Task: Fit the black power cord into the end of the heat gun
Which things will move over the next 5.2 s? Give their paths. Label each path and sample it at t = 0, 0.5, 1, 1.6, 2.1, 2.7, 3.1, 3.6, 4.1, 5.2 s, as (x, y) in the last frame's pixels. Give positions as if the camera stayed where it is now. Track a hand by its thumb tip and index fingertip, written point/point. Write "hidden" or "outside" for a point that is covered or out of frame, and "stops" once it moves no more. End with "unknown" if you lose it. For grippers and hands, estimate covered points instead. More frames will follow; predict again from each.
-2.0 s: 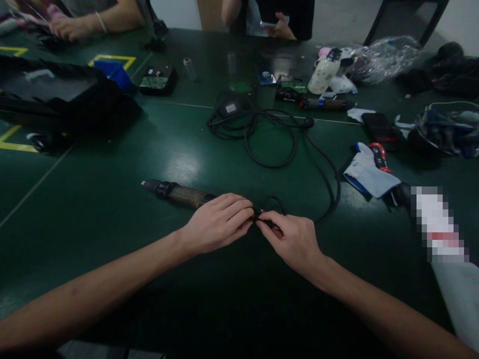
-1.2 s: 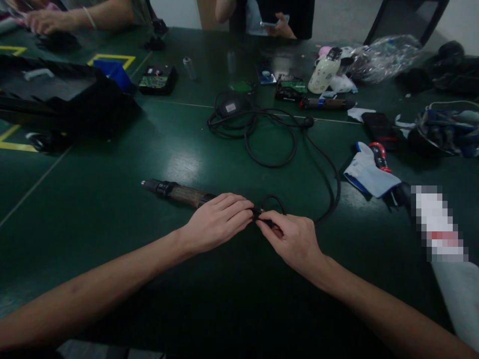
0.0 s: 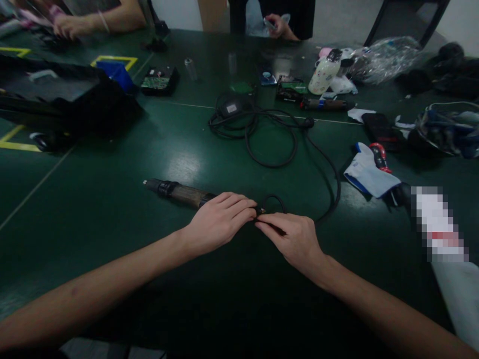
brown and black heat gun: (197, 197) (175, 183) (86, 169) (75, 173) (124, 169) (199, 199) (198, 196) stops
black power cord: (295, 152) (296, 153) (254, 157) (250, 149) (272, 164) (293, 153) stops
left hand: (249, 219)/(255, 215) (230, 187)/(232, 183) (155, 141)/(150, 141) (148, 147)/(141, 144) (191, 165)/(187, 161) (253, 228)/(258, 220) (251, 219)/(254, 213) (246, 216)/(251, 207) stops
right hand: (260, 224)/(256, 220) (272, 219)/(264, 206) (274, 217)/(266, 204) (274, 216)/(265, 204) (271, 221)/(261, 209) (268, 222)/(266, 219) (264, 220)/(267, 219) (273, 218)/(271, 216) (264, 221)/(262, 217) (262, 216)/(262, 213)

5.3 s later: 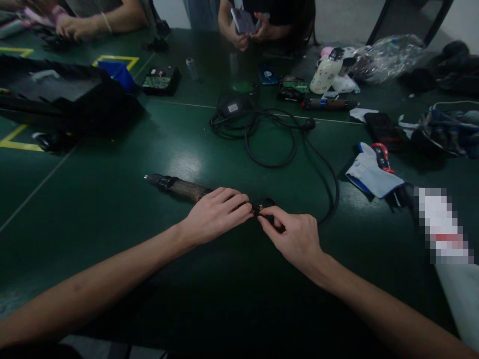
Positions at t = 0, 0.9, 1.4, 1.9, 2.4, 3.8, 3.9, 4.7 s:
left hand: (247, 215)/(250, 208) (246, 216)/(249, 208) (246, 218)/(251, 209) (247, 216)/(249, 207) (245, 217)/(249, 208) (245, 218)/(259, 213) (246, 218)/(261, 209) (246, 217)/(261, 207)

